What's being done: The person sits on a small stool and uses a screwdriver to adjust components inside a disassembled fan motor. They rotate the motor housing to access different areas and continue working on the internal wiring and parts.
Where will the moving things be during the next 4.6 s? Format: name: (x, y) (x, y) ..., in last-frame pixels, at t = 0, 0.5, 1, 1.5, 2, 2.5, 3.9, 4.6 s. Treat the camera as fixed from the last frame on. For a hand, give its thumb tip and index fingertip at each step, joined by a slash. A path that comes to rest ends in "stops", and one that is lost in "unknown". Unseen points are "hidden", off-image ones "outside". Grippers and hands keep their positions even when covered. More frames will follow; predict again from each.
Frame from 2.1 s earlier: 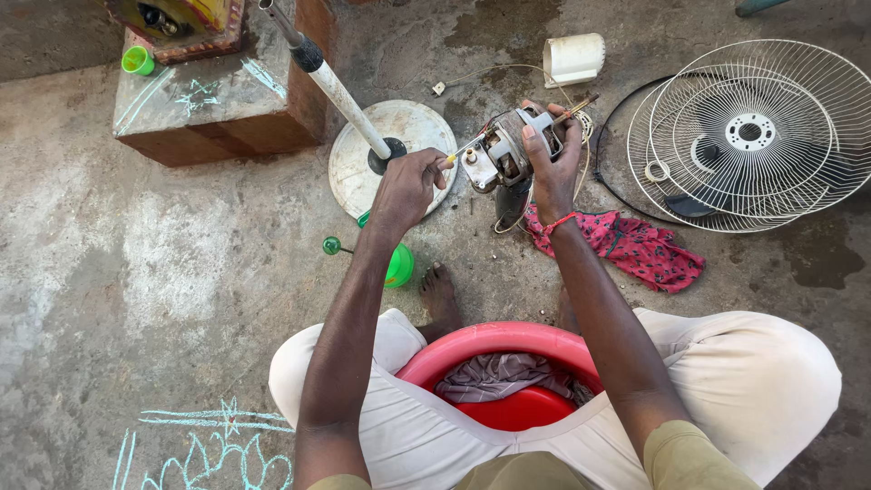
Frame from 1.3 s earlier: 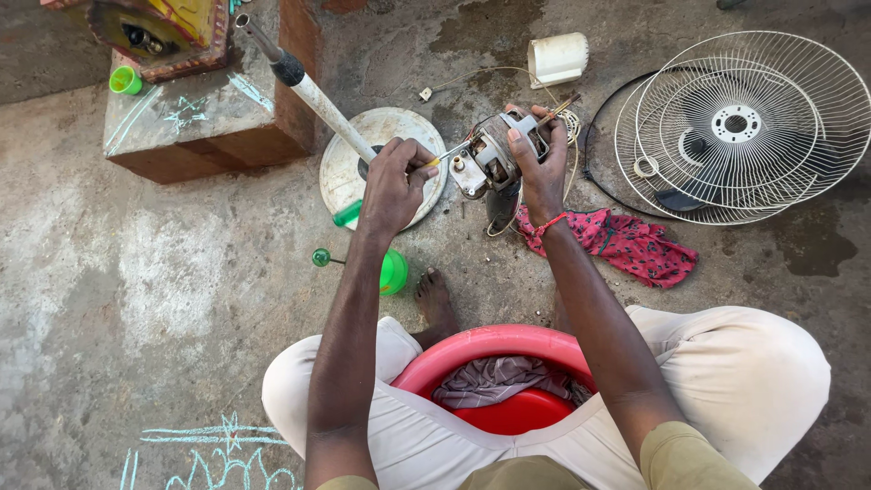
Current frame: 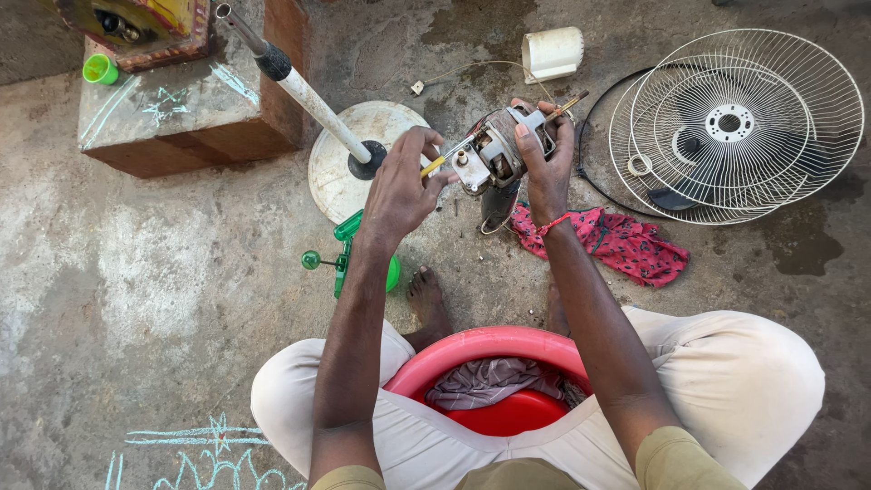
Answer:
metal fan motor with black neck: (502, 147) (505, 146) (506, 146) (496, 150) (479, 162) (480, 164) (504, 153) (586, 128)
yellow and green screwdriver: (430, 167) (434, 167) (432, 166) (403, 150) (410, 150) (406, 157) (381, 161) (444, 264)
left hand: (456, 175)/(439, 149) (453, 164)/(447, 147) (461, 172)/(449, 143) (439, 146)/(432, 136) (446, 165)/(436, 160) (447, 166)/(442, 158) (419, 175)/(417, 173) (460, 257)/(445, 246)
right hand: (522, 132)/(542, 106) (529, 130)/(547, 105) (528, 130)/(547, 105) (514, 135)/(533, 109) (485, 152)/(508, 116) (490, 152)/(508, 117) (521, 138)/(531, 104) (625, 105)/(605, 89)

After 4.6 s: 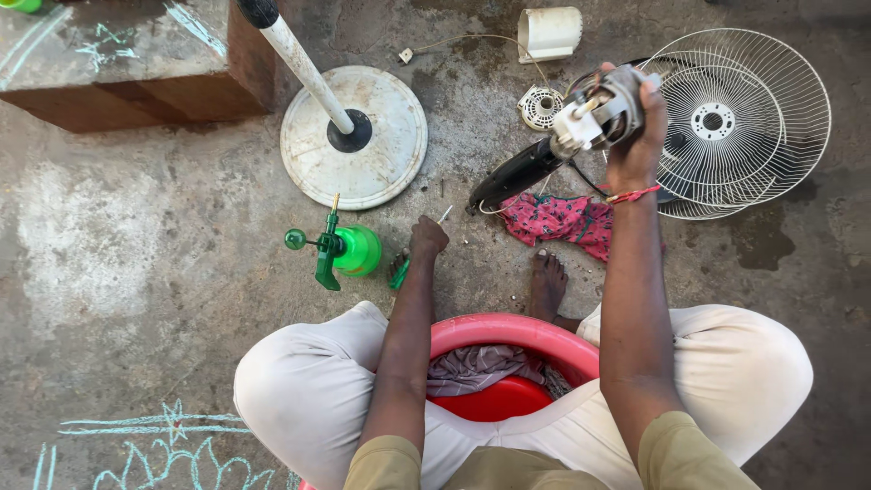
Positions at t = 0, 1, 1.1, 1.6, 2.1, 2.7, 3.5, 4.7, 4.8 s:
metal fan motor with black neck: (603, 110) (587, 102) (584, 102) (578, 101) (579, 101) (579, 100) (577, 103) (544, 113) (542, 114)
yellow and green screwdriver: (423, 241) (528, 154) (529, 153) (521, 151) (521, 153) (522, 153) (516, 156) (487, 170) (483, 174)
left hand: (440, 234)/(424, 222) (491, 163)/(511, 146) (490, 170)/(510, 151) (487, 174)/(501, 151) (482, 174)/(500, 152) (487, 177)/(501, 154) (492, 174)/(498, 159) (468, 186)/(459, 188) (469, 208)/(452, 173)
right hand: (651, 89)/(626, 70) (634, 91)/(621, 75) (626, 90)/(618, 79) (620, 91)/(613, 84) (619, 91)/(613, 84) (621, 91)/(613, 84) (619, 92)/(612, 83) (589, 100)/(590, 85) (587, 99)/(586, 84)

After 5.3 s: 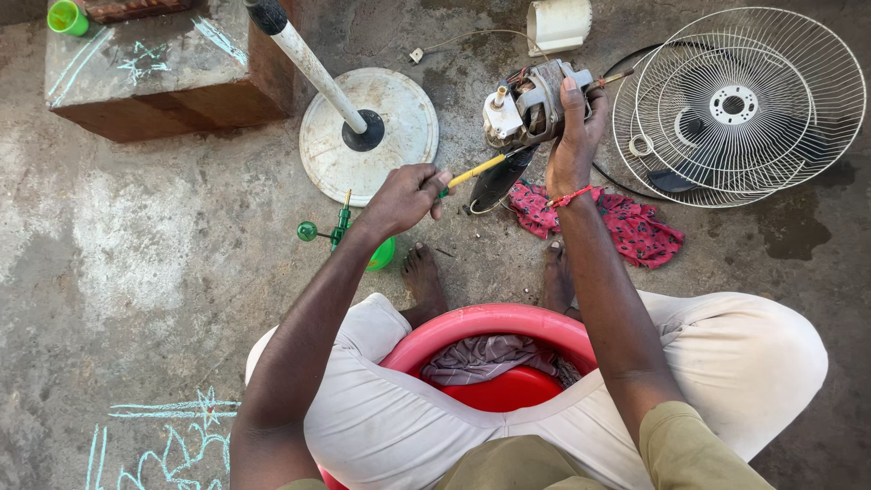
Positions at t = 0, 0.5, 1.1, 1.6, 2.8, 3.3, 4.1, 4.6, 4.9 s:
metal fan motor with black neck: (533, 105) (535, 104) (535, 104) (532, 106) (513, 97) (510, 98) (504, 102) (497, 105) (493, 108)
yellow and green screwdriver: (474, 171) (476, 173) (478, 173) (475, 172) (449, 161) (448, 160) (444, 167) (439, 174) (438, 164)
left hand: (452, 178)/(446, 195) (464, 193)/(447, 187) (465, 201)/(442, 183) (465, 198)/(442, 179) (425, 160)/(416, 177) (433, 182)/(410, 162) (421, 172)/(416, 182) (455, 195)/(426, 178) (430, 163)/(423, 170)
right hand: (574, 91)/(582, 80) (578, 88)/(581, 81) (576, 89)/(581, 80) (572, 89)/(580, 81) (551, 96)/(557, 71) (553, 94)/(551, 76) (546, 98)/(545, 81) (537, 102)/(542, 78) (528, 108)/(536, 82)

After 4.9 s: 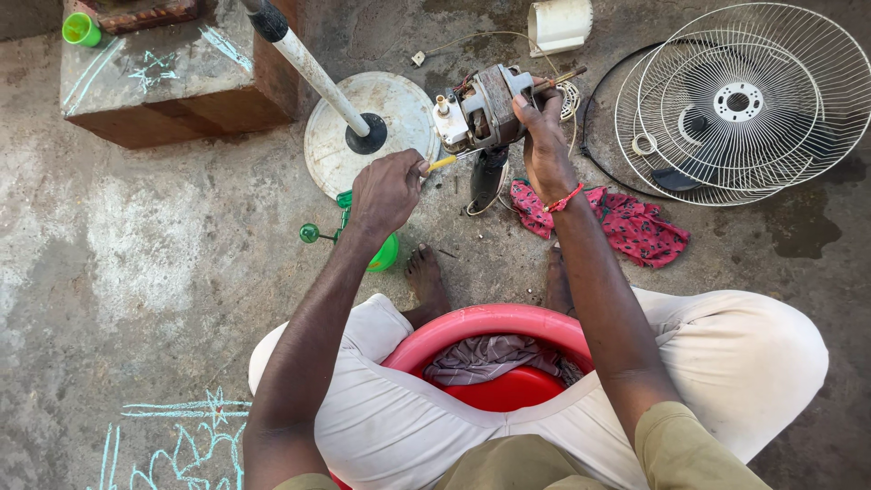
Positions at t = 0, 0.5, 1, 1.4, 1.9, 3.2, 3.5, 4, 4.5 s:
left hand: (426, 165)/(419, 172) (434, 167)/(424, 171) (436, 167)/(426, 173) (438, 173)/(432, 173) (433, 171)/(429, 171) (449, 177)/(435, 166) (441, 174)/(437, 169) (442, 171)/(438, 178) (445, 169)/(441, 178)

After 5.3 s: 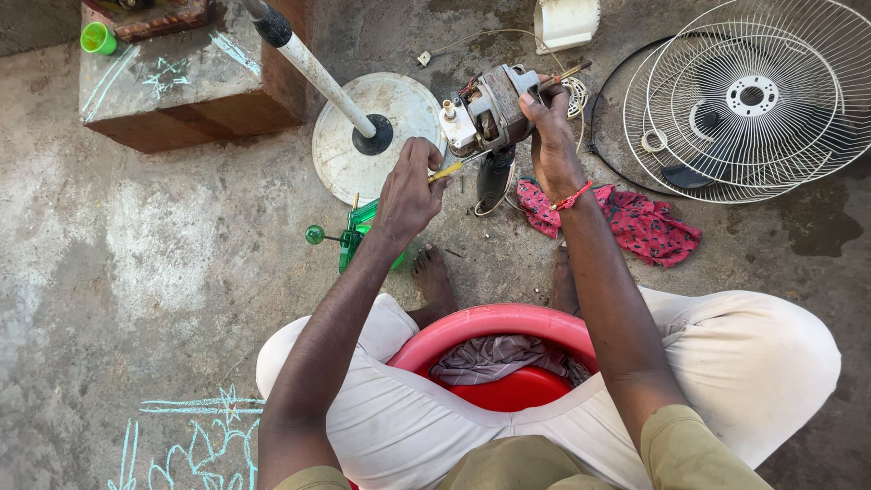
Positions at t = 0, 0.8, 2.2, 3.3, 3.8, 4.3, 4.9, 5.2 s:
left hand: (453, 178)/(437, 160) (447, 168)/(433, 173) (450, 179)/(439, 180) (447, 176)/(440, 191) (445, 175)/(436, 190) (446, 174)/(442, 186) (449, 176)/(445, 183) (452, 185)/(435, 177)

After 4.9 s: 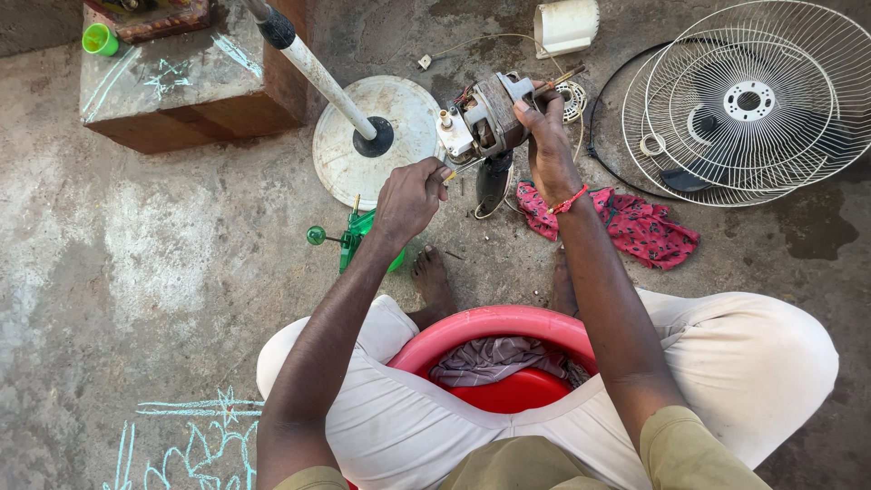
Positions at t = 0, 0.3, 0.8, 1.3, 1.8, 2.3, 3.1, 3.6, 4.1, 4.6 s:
metal fan motor with black neck: (489, 116) (491, 113) (491, 113) (490, 113) (494, 110) (497, 105) (502, 113) (529, 94) (565, 122) (644, 124)
yellow and green screwdriver: (446, 178) (441, 179) (443, 178) (445, 177) (440, 184) (470, 187) (428, 241) (466, 228) (485, 198) (553, 199)
left hand: (448, 176)/(445, 182) (452, 184)/(435, 177) (452, 180)/(439, 178) (454, 177)/(442, 178) (481, 172)/(467, 162) (491, 155)/(492, 150) (438, 213)/(435, 217) (469, 238)/(478, 246) (486, 239)/(477, 192) (552, 237)/(547, 196)
right hand: (524, 109)/(530, 83) (526, 108)/(532, 84) (525, 109)/(533, 83) (526, 109)/(533, 83) (529, 103)/(536, 79) (532, 99)/(538, 79) (541, 102)/(541, 83) (564, 80)/(573, 65) (603, 93)/(577, 74) (690, 90)/(638, 76)

